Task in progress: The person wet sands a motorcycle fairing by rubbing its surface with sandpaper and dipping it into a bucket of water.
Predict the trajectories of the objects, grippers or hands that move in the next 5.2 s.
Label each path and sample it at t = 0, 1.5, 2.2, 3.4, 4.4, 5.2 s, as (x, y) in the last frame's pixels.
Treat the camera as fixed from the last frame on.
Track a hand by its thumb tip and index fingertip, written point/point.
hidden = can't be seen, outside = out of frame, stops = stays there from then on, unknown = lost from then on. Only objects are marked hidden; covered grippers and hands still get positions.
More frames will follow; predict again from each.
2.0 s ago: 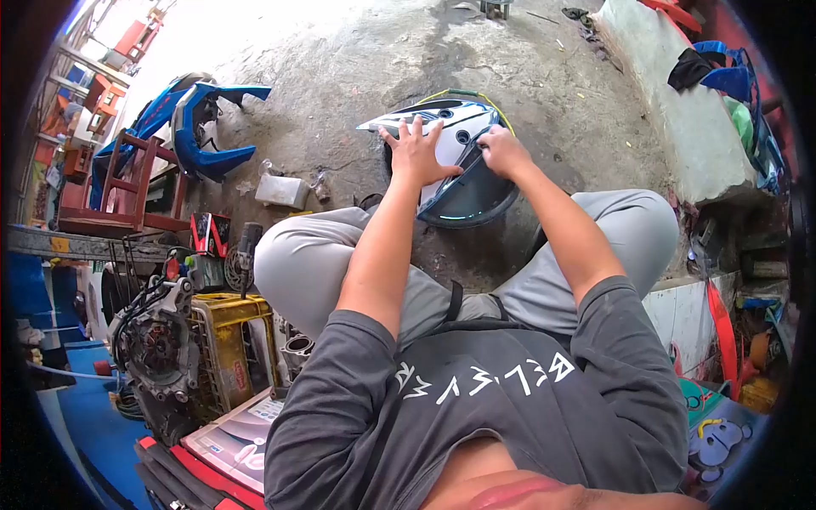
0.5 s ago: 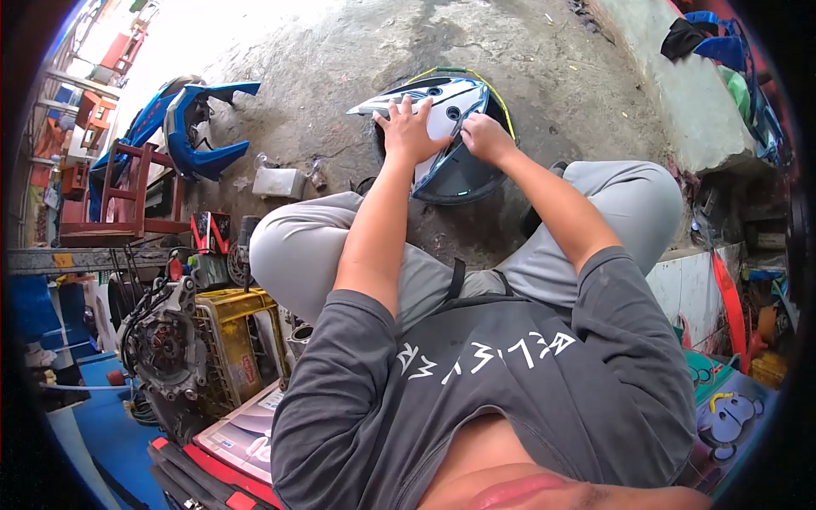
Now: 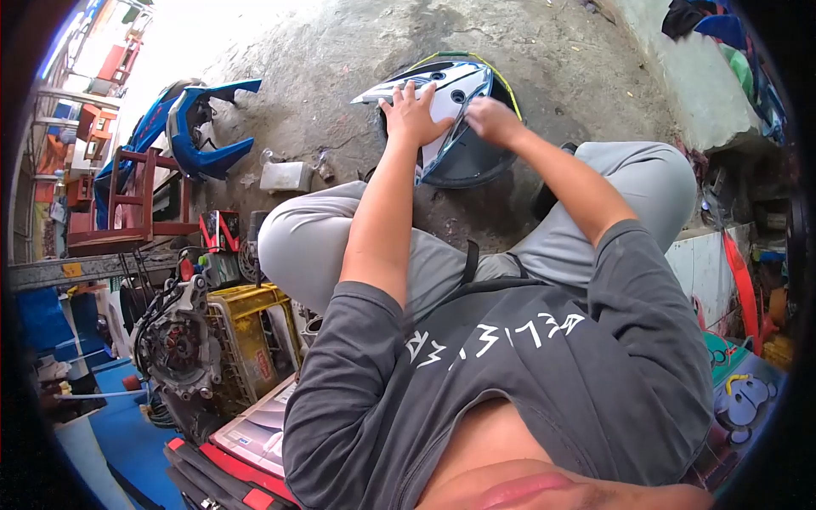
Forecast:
small piece of sandpaper: (468, 115) (481, 110) (458, 138) (475, 111) (464, 130) (478, 113)
right hand: (467, 120)/(471, 120) (483, 111)/(481, 106) (466, 143)/(463, 140) (475, 113)/(473, 109) (474, 144)/(460, 126) (483, 120)/(474, 114)

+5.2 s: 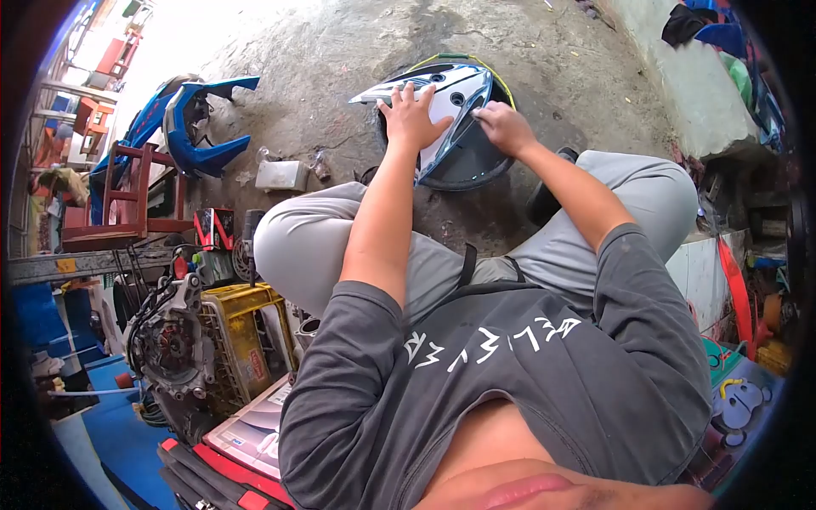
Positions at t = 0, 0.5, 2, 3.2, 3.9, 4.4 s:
small piece of sandpaper: (477, 116) (490, 112) (485, 104) (485, 102) (485, 111) (482, 104)
right hand: (482, 123)/(473, 117) (491, 113)/(489, 110) (484, 109)/(484, 107) (482, 104)/(483, 104) (483, 111)/(484, 109) (480, 105)/(479, 104)

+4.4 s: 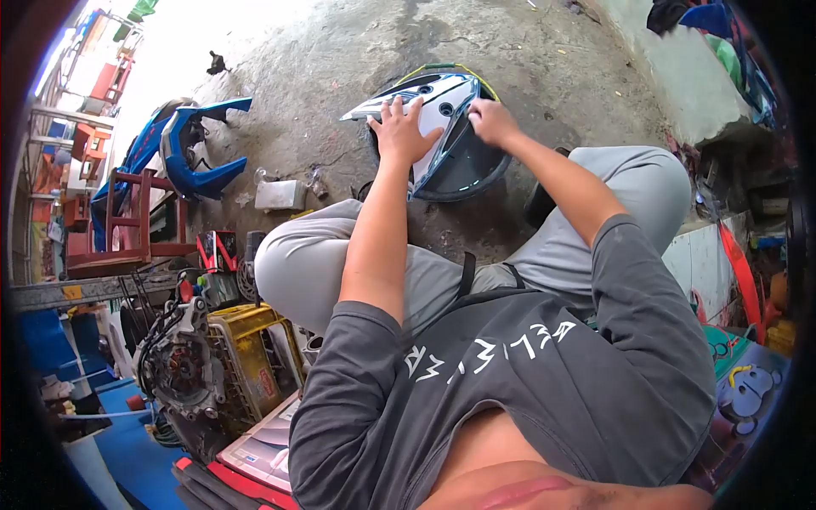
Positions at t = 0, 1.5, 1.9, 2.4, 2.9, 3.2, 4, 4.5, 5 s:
small piece of sandpaper: (471, 112) (461, 115) (460, 121) (471, 112) (450, 132) (477, 106) (458, 127) (478, 104) (474, 101)
right hand: (469, 113)/(468, 112) (460, 118)/(460, 115) (462, 126)/(463, 126) (466, 114)/(472, 110) (449, 138)/(452, 137) (475, 106)/(476, 105) (459, 134)/(458, 133) (478, 101)/(477, 101) (470, 102)/(470, 100)

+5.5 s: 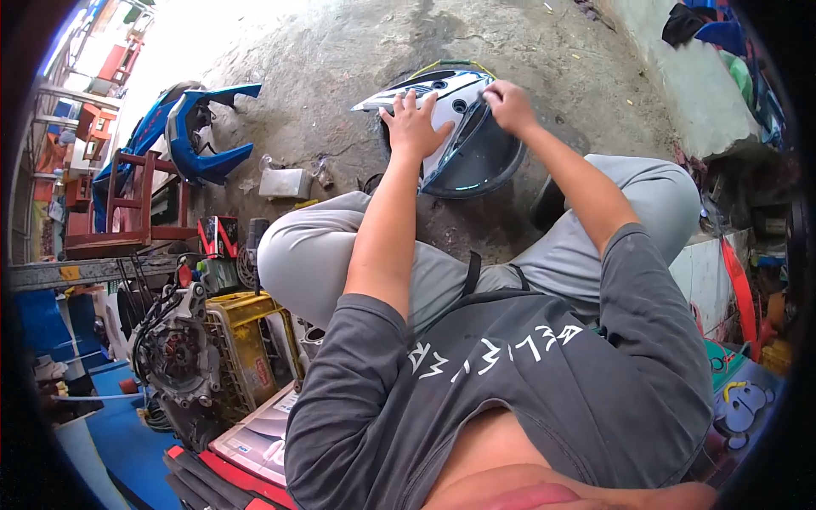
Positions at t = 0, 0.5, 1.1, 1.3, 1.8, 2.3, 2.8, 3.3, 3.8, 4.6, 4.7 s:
small piece of sandpaper: (486, 94) (458, 144) (454, 152) (473, 116) (459, 141) (479, 113) (493, 98) (475, 113) (485, 102) (477, 107) (466, 124)
right hand: (485, 92)/(486, 90) (461, 151)/(457, 147) (459, 163)/(455, 158) (473, 117)/(473, 114) (464, 150)/(459, 148) (480, 115)/(478, 114) (491, 98)/(490, 96) (476, 113)/(475, 113) (485, 109)/(482, 107) (478, 110)/(474, 108) (471, 127)/(466, 124)

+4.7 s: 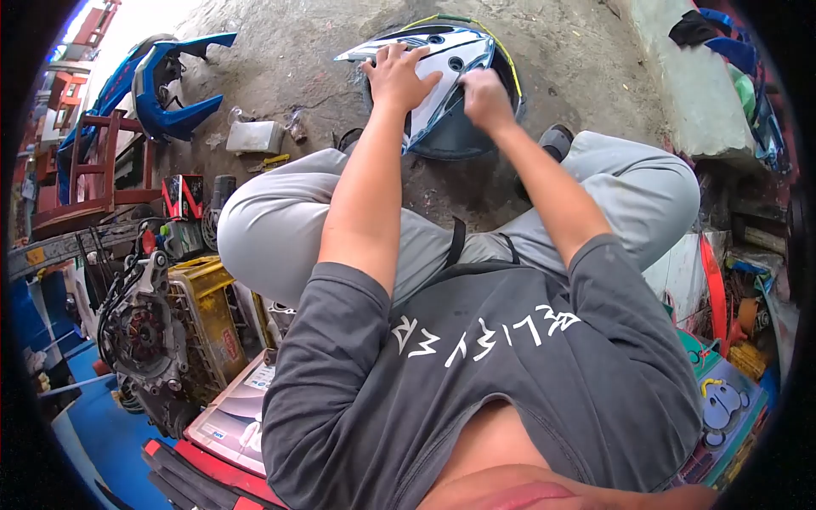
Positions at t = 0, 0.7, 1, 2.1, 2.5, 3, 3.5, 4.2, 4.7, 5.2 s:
small piece of sandpaper: (463, 82) (477, 70) (446, 112) (449, 106) (473, 68) (490, 55) (490, 60) (480, 71) (482, 68) (490, 56)
left hand: (439, 75)/(424, 47) (431, 71)/(420, 52) (429, 71)/(420, 52) (428, 66)/(420, 51) (427, 68)/(420, 53) (425, 67)/(419, 53) (430, 63)/(420, 52) (425, 52)/(419, 52) (443, 64)/(441, 44) (443, 62)/(440, 45)
right hand: (467, 85)/(462, 82) (479, 70)/(474, 68) (450, 113)/(444, 111) (455, 113)/(447, 107) (478, 73)/(472, 67) (493, 57)/(487, 52) (493, 61)/(487, 55) (484, 76)/(476, 69) (490, 71)/(482, 64) (492, 60)/(487, 52)

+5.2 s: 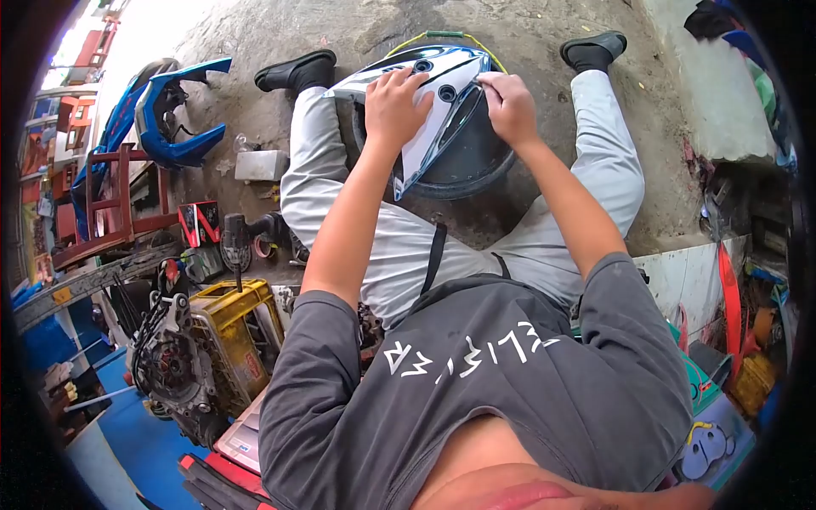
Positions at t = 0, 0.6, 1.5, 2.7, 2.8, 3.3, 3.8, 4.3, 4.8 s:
small piece of sandpaper: (482, 83) (482, 89) (478, 93) (454, 118) (467, 105) (466, 105) (464, 107) (449, 128) (447, 128)
right hand: (485, 88)/(478, 79) (489, 96)/(483, 87) (483, 99)/(478, 91) (455, 125)/(455, 118) (468, 108)/(469, 102) (467, 107)/(467, 101) (464, 111)/(463, 106) (451, 139)/(451, 134) (451, 137)/(454, 137)

